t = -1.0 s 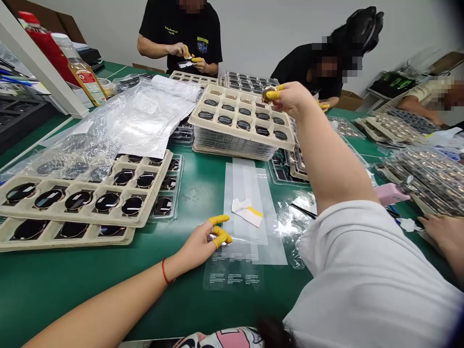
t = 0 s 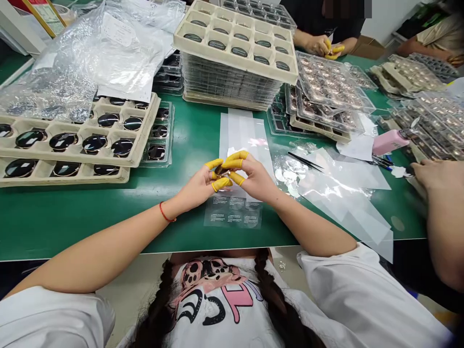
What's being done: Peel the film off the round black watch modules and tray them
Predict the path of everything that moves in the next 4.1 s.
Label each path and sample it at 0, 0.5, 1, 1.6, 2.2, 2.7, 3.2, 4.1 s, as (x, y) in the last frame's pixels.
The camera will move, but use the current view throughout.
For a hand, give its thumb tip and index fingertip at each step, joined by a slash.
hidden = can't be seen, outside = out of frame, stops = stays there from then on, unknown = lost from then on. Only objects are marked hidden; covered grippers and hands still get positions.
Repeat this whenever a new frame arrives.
round black watch module: (222, 169) (226, 174) (224, 176) (224, 178) (222, 178) (224, 181) (223, 178) (221, 172)
small white wiping cloth: (233, 152) (233, 152) (233, 152) (233, 152) (233, 152) (236, 153) (210, 186) (239, 148)
left hand: (231, 179)/(226, 162) (231, 187)/(229, 166) (233, 181)/(231, 168) (231, 191)/(225, 159) (231, 191)/(228, 169) (230, 191)/(226, 172) (228, 190)/(223, 174) (230, 184)/(221, 165)
right hand: (229, 173)/(223, 171) (227, 172)/(232, 169) (226, 173)/(231, 172) (226, 178)/(224, 167) (239, 174)/(236, 176) (241, 152)/(240, 148) (215, 181)/(214, 179) (238, 149)/(238, 152)

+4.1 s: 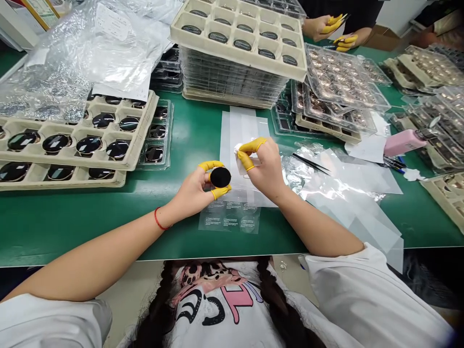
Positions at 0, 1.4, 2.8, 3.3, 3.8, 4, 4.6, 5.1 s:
small white wiping cloth: (240, 151) (231, 161) stops
white scraper card with yellow edge: (253, 165) (253, 165) (253, 165) (253, 165) (253, 165) (253, 165) (253, 172) (241, 165)
right hand: (239, 153)/(239, 156) (229, 172)/(235, 177) (227, 174)/(230, 177) (227, 174)/(230, 177) (225, 173)/(229, 177) (235, 166)/(234, 166) (252, 173)/(259, 171) (244, 166)/(243, 165)

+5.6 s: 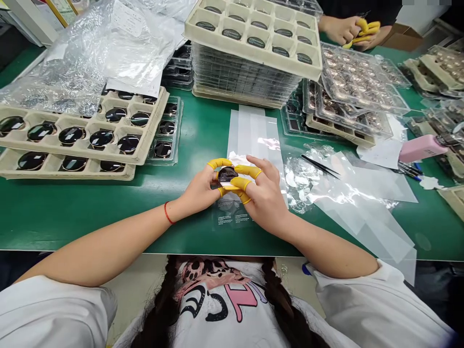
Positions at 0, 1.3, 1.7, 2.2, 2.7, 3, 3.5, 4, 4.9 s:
round black watch module: (227, 176) (226, 175) (225, 171) (220, 164) (226, 170) (277, 67) (284, 12) (289, 14) (305, 21)
round black watch module: hidden hidden hidden hidden hidden hidden hidden (264, 4) (236, 163)
white scraper card with yellow edge: (230, 186) (228, 182) (227, 187) (251, 155) (259, 151) stops
clear sheet of printed films: (239, 213) (238, 214) (236, 211) (234, 199) (232, 207) stops
round clear film with white text: (227, 176) (226, 174) (225, 171) (220, 164) (226, 170) (278, 64) hidden hidden hidden
left hand: (232, 189)/(231, 167) (235, 190)/(230, 166) (229, 187)/(225, 161) (229, 178)/(222, 154) (234, 183)/(227, 156) (228, 170)/(219, 150) (227, 167)/(224, 156) (227, 168)/(226, 159) (230, 184)/(233, 156)
right hand: (238, 187)/(231, 187) (240, 179)/(231, 181) (242, 183)/(231, 187) (255, 159)/(253, 150) (237, 163)/(231, 149) (279, 62)/(282, 47) (287, 6)/(287, 6) (264, 4)/(270, 8) (239, 165)/(236, 160)

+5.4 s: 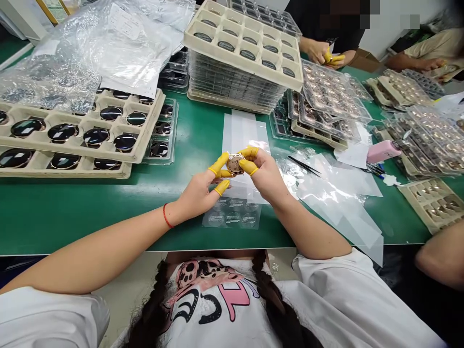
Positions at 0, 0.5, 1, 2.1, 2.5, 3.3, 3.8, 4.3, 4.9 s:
round black watch module: (235, 164) (236, 166) (236, 164) (230, 172) (231, 169) (226, 176) (224, 176) (223, 176) (222, 171)
small white wiping cloth: (234, 159) (234, 159) (234, 159) (234, 159) (234, 159) (234, 159) (234, 157) (223, 166) (223, 170)
left hand: (228, 185)/(232, 160) (225, 185)/(230, 168) (227, 189)/(226, 186) (230, 181)/(231, 154) (232, 184)/(231, 158) (232, 188)/(232, 167) (230, 189)/(227, 166) (230, 186)/(227, 166) (227, 184)/(224, 163)
right hand: (236, 162)/(236, 157) (236, 162)/(237, 158) (237, 164)/(236, 160) (231, 176)/(227, 164) (231, 168)/(234, 163) (271, 159)/(270, 157) (232, 159)/(229, 159) (224, 172)/(218, 170) (225, 174)/(219, 174)

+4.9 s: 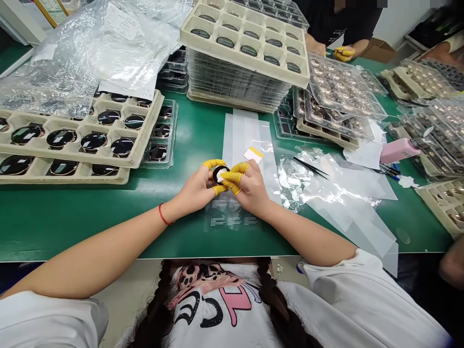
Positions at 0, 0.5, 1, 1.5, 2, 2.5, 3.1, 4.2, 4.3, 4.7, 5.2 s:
small white wiping cloth: (221, 176) (222, 151) stops
clear sheet of printed films: (233, 213) (233, 205) (235, 200) (236, 204) (232, 218) stops
right hand: (224, 179)/(218, 178) (236, 156)/(234, 146) (230, 172)/(228, 172) (233, 169)/(235, 171) (236, 183)/(241, 186) (239, 171)/(244, 175) (229, 173)/(234, 176) stops

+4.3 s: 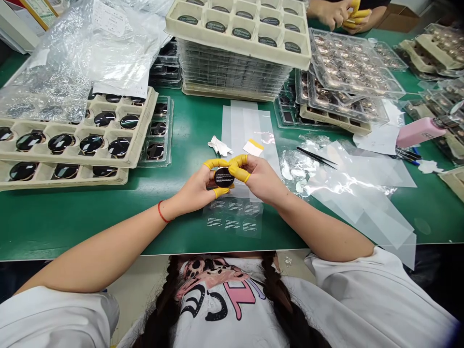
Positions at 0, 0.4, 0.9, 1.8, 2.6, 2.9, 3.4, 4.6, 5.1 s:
round black watch module: (224, 177) (224, 177) (224, 177) (224, 178) (221, 177) (224, 178) (219, 171) (218, 171) (214, 165)
white scraper card with yellow edge: (253, 148) (253, 148) (253, 148) (253, 148) (224, 166) (229, 160) (221, 182) (220, 181) (221, 177)
clear sheet of printed films: (233, 216) (232, 216) (233, 216) (233, 217) (232, 214) (230, 220) (228, 214) (227, 215) (226, 208)
round clear film with white text: (224, 177) (224, 177) (224, 177) (224, 178) (221, 178) (224, 178) (219, 171) (218, 170) (214, 165)
left hand: (231, 190)/(226, 167) (231, 190)/(226, 167) (230, 190)/(226, 168) (230, 189)/(226, 169) (230, 189)/(225, 167) (232, 190)/(227, 169) (230, 186)/(222, 162) (230, 184)/(222, 162) (225, 179)/(216, 156)
right hand: (226, 171)/(231, 170) (225, 171)/(231, 170) (226, 170)/(231, 170) (249, 152)/(257, 146) (228, 173)/(228, 174) (234, 163)/(231, 162) (231, 176)/(225, 178) (234, 177)/(223, 182) (236, 175)/(222, 177)

